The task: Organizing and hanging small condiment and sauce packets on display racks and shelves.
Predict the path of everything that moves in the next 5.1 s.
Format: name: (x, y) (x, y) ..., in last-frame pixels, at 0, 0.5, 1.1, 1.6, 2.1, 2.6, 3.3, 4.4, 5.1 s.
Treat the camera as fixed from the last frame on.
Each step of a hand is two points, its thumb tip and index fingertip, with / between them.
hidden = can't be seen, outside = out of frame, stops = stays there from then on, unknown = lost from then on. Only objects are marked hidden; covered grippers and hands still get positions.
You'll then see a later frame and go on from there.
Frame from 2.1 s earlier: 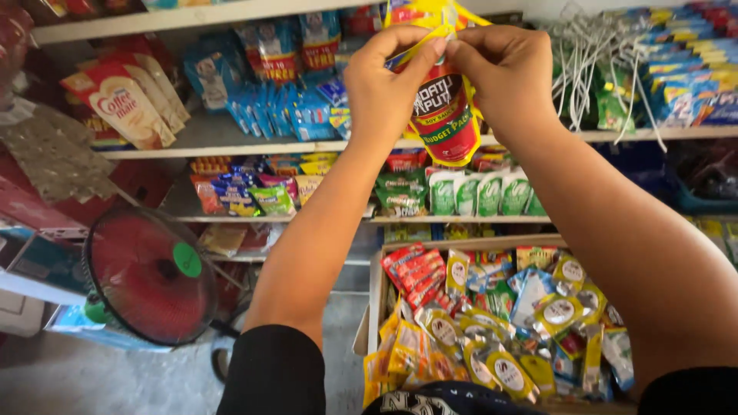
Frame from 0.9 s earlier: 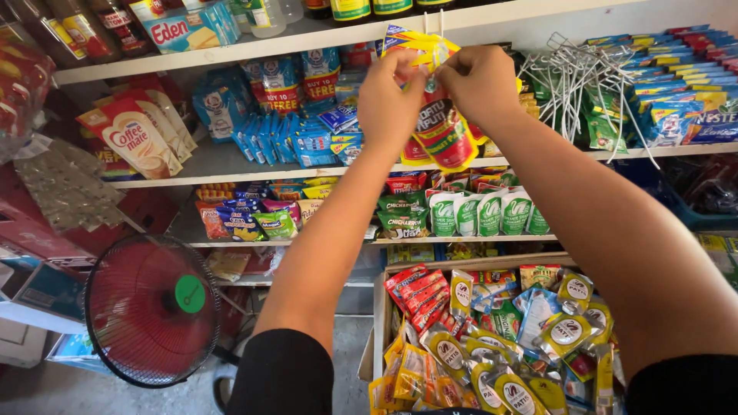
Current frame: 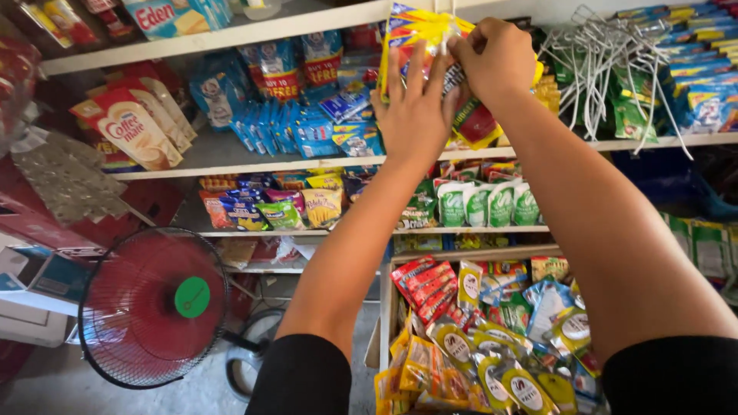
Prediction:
red and yellow soy sauce pouch: (468, 101) (476, 145) hidden hidden hidden hidden hidden hidden hidden
red and yellow soy sauce pouch: hidden hidden hidden hidden hidden (513, 379) (517, 349) (416, 113) (395, 86)
left hand: (455, 93)/(443, 53) (522, 195)/(542, 175) (544, 365)/(546, 351) (509, 363)/(519, 354) (544, 386)/(540, 385) (491, 372)/(492, 361) (496, 342)/(492, 318) (407, 19)/(399, 13) outside/(385, 1)
right hand: (456, 40)/(473, 47) (539, 156)/(549, 167) (557, 356)/(555, 353) (567, 414)/(560, 412) (554, 414)/(551, 399) (523, 390)/(529, 381) (527, 355)/(531, 356) (423, 29)/(417, 38) (411, 11)/(408, 27)

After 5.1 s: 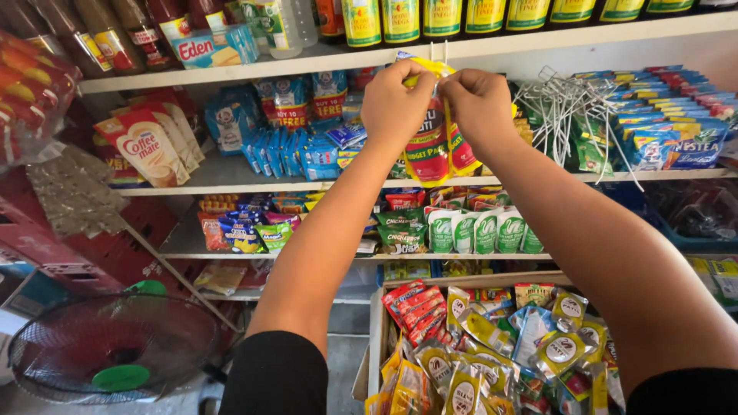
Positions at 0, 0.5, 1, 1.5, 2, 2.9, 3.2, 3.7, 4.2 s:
left hand: (428, 74)/(424, 75) (432, 71)/(425, 76) (441, 82)/(431, 85) (430, 109)/(433, 89) (429, 129)/(432, 93) (524, 299)/(534, 282) (545, 392)/(543, 390) outside outside
right hand: (443, 83)/(439, 93) (445, 80)/(441, 94) (439, 134)/(449, 102) (411, 154)/(421, 103) (420, 167)/(425, 117) (533, 317)/(527, 292) (567, 399)/(562, 390) outside outside

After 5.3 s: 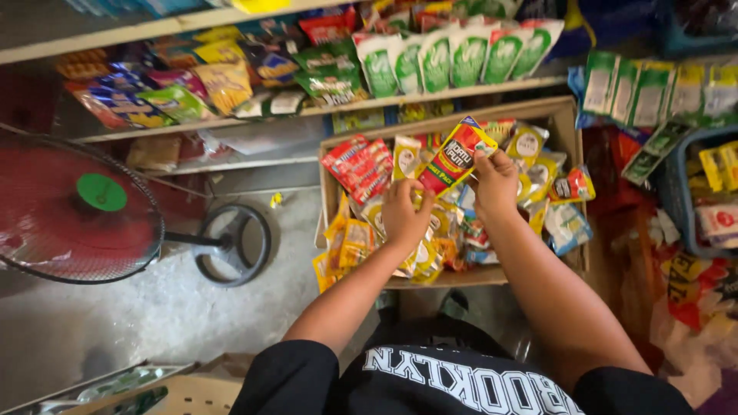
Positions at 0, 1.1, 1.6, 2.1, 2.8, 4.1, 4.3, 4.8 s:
red and yellow soy sauce pouch: (457, 156) outside outside outside outside hidden hidden hidden
red and yellow soy sauce pouch: (570, 187) (570, 187) (570, 187) (570, 187) (570, 187) (570, 187) (570, 187) (550, 150)
left hand: (430, 193)/(419, 188) outside outside outside outside (505, 156)/(513, 144) (516, 183)/(524, 170) (517, 195)/(529, 165)
right hand: (480, 151)/(477, 149) outside outside outside outside (529, 157)/(529, 148) (544, 179)/(559, 164) (532, 169)/(546, 152)

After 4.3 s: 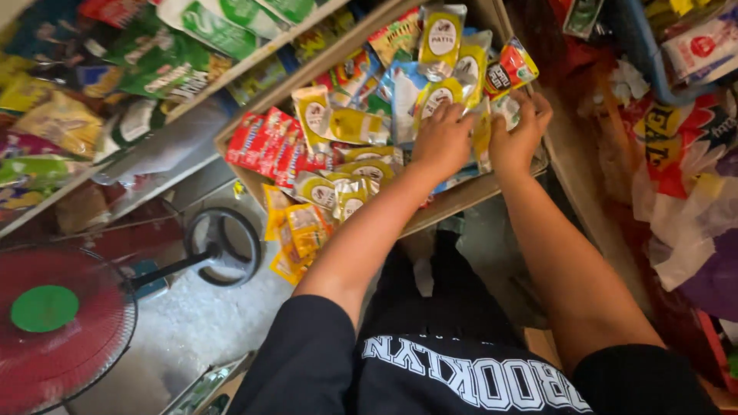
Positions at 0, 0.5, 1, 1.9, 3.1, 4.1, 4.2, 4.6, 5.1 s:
red and yellow soy sauce pouch: (509, 70) (506, 64) (457, 120) (323, 152) outside outside outside outside hidden
left hand: (466, 136)/(472, 116) (476, 142)/(480, 101) (438, 156)/(416, 120) (321, 117)/(312, 115) unknown
right hand: (500, 116)/(511, 94) (488, 100)/(499, 72) (459, 141)/(452, 130) (345, 106)/(351, 111) unknown

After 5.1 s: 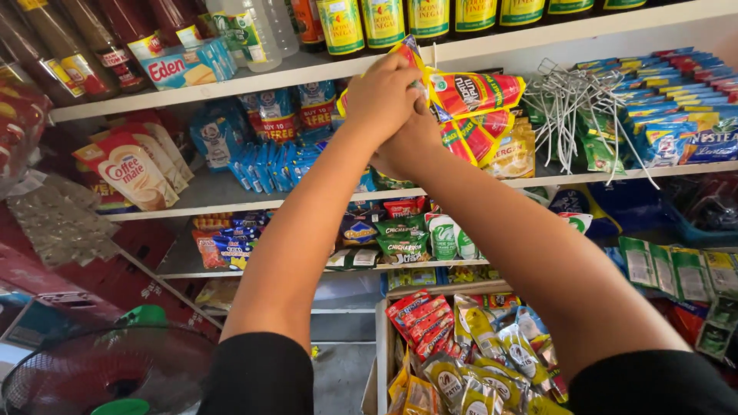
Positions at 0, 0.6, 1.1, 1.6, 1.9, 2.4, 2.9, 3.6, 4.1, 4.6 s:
red and yellow soy sauce pouch: (552, 380) (552, 380) (552, 380) (552, 380) (552, 380) (552, 380) (552, 380) outside (531, 376) (511, 288)
left hand: (413, 90)/(415, 77) (424, 120)/(419, 93) (433, 142)/(435, 132) (552, 278)/(554, 266) (588, 365)/(586, 351) outside outside outside (523, 382)/(519, 365) (502, 335)/(496, 321)
right hand: (363, 149)/(358, 101) (399, 181)/(394, 156) (464, 164)/(453, 158) (558, 275)/(553, 279) (591, 358)/(585, 360) outside (555, 406)/outside outside (547, 372)/(526, 377) (533, 262)/(519, 263)

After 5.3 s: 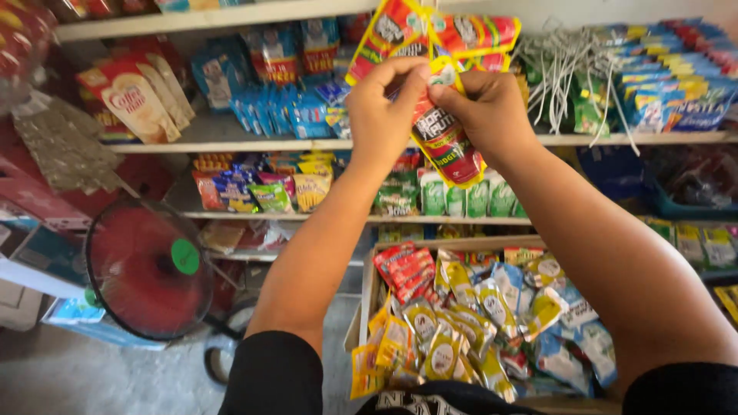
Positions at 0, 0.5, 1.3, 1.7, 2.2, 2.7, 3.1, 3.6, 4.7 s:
red and yellow soy sauce pouch: (446, 129) (431, 85) (450, 83) (452, 82) (450, 93) (460, 85) hidden hidden hidden
left hand: (424, 70)/(421, 62) (408, 19)/(405, 16) (417, 37)/(414, 34) (443, 65)/(430, 42) (445, 76)/(430, 26) (455, 106)/(447, 53) (505, 164)/(516, 139) (503, 253)/(506, 245) (465, 261)/(467, 254)
right hand: (436, 87)/(437, 104) (431, 24)/(428, 32) (434, 36)/(439, 41) (436, 28)/(444, 26) (439, 25)/(452, 24) (493, 82)/(500, 57) (515, 147)/(511, 130) (516, 257)/(515, 251) (483, 306)/(485, 276)

